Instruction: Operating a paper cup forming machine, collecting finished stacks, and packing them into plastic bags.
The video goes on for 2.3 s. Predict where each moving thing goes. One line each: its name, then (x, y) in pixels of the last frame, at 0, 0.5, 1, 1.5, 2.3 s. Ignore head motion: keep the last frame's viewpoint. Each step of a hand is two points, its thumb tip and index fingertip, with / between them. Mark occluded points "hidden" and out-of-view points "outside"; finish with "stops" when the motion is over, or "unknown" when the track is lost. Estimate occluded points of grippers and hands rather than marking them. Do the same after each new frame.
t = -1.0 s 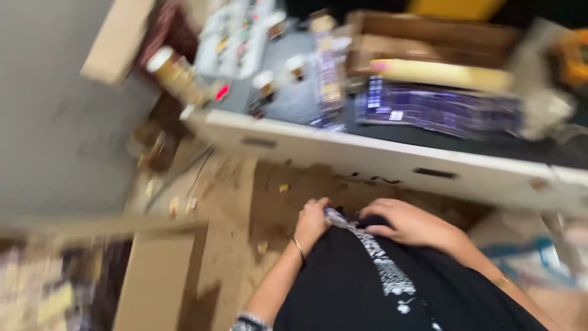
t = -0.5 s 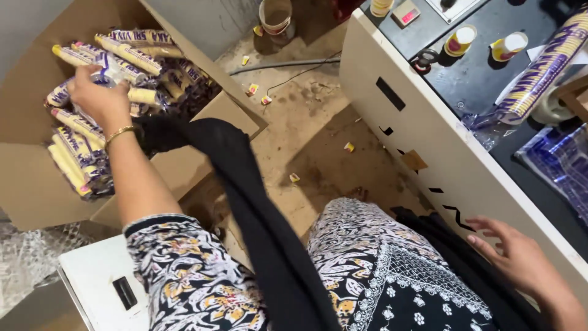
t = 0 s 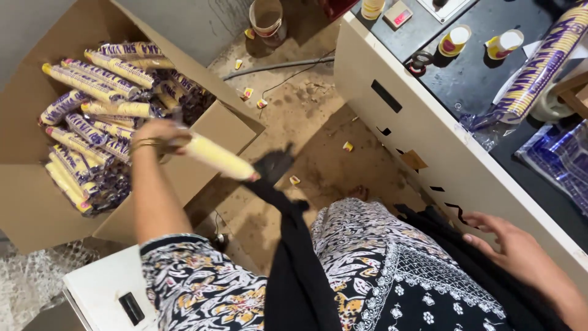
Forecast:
bagged sleeve of yellow paper cups: (211, 154) (137, 90) hidden hidden hidden
left hand: (179, 133)/(173, 134) (274, 83)/(266, 64) (559, 169)/outside (584, 113)/outside outside
right hand: (463, 239)/(468, 218) (509, 279)/(521, 260) outside outside outside

